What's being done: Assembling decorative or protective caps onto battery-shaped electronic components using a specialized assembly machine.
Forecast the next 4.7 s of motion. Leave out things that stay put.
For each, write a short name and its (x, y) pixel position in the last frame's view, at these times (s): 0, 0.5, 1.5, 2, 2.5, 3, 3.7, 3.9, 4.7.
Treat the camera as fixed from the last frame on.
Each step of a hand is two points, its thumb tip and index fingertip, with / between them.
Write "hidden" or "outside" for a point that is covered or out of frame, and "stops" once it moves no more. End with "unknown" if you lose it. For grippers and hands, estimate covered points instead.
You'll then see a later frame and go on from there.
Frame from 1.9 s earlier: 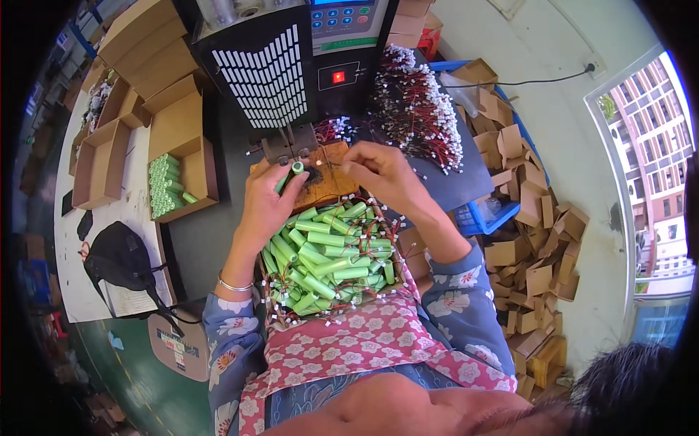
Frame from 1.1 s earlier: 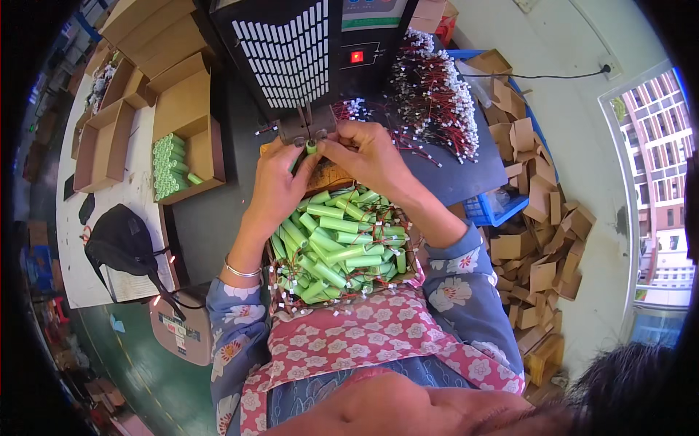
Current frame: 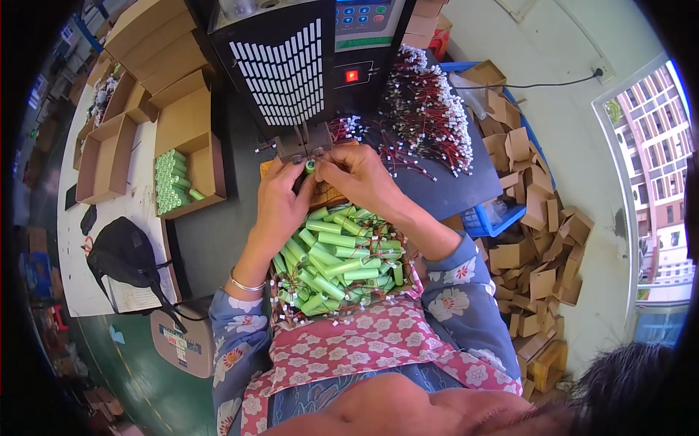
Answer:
green cylindrical battery: hidden hidden hidden hidden (288, 176) (302, 169) stops
red and black wire with white connector: hidden hidden hidden hidden hidden (439, 175) (320, 161) (317, 160) (339, 168)
left hand: (313, 177)/(312, 158) (306, 177)/(308, 160) (351, 270)/(359, 254) (270, 188)/(265, 191) (296, 184)/(292, 170) (311, 172)/(311, 162) (309, 177)/(311, 159) (309, 174)/(309, 158) (309, 172)/(309, 161)
right hand: (320, 167)/(321, 172) (316, 167)/(316, 174) (422, 179)/(423, 173) (422, 171)/(425, 159) (442, 175)/(443, 169) (450, 177)/(448, 167) (319, 167)/(318, 167) (317, 165)/(315, 167) (361, 165)/(360, 134)

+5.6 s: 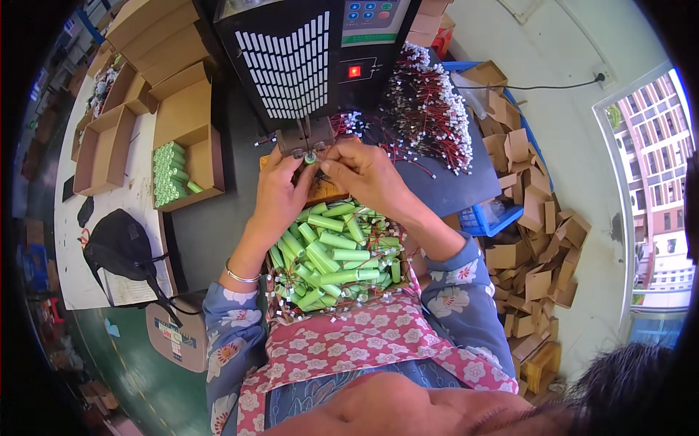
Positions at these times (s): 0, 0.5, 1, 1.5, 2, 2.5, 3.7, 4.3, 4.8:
green cylindrical battery: (309, 160) (306, 160) (313, 200) hidden hidden hidden hidden hidden hidden
green cylindrical battery: (194, 186) (194, 186) (194, 186) (194, 186) (199, 171) (203, 160) hidden (286, 171) (309, 165)
red and black wire with white connector: (324, 159) (326, 178) (328, 198) hidden hidden hidden hidden hidden hidden
red and black wire with white connector: hidden hidden hidden hidden hidden (445, 173) (393, 185) (331, 173) (326, 161)
left hand: (312, 165)/(314, 148) (312, 167)/(311, 150) (317, 214)/(314, 187) (339, 264)/(355, 225) (187, 188)/(191, 181) (194, 171)/(195, 163) (260, 199)/(243, 183) (289, 179)/(285, 164) (315, 172)/(312, 160)
right hand: (329, 167)/(327, 164) (319, 158)/(320, 163) (333, 202)/(334, 202) (429, 177)/(431, 170) (433, 162)/(428, 153) (453, 176)/(453, 177) (398, 183)/(397, 184) (343, 178)/(344, 176) (332, 165)/(334, 166)

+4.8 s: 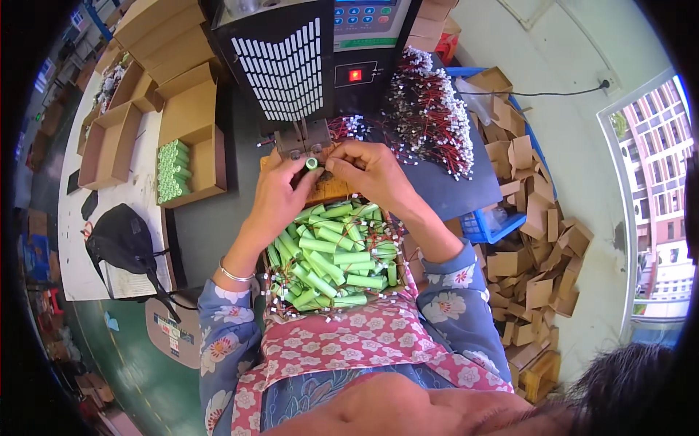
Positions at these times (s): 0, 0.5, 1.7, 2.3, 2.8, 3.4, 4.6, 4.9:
left hand: (316, 172)/(314, 159) (310, 167)/(309, 152) (312, 171)/(316, 154) (307, 174)/(309, 159) (333, 245)/(345, 219) (305, 240)/(308, 202) (261, 262)/(283, 263) (259, 253)/(282, 242)
right hand: (332, 165)/(334, 167) (320, 159)/(321, 160) (323, 162)/(329, 168) (326, 165)/(327, 166) (419, 227)/(419, 229) (393, 277)/(383, 256) (389, 267)/(369, 241) (385, 264)/(360, 242)

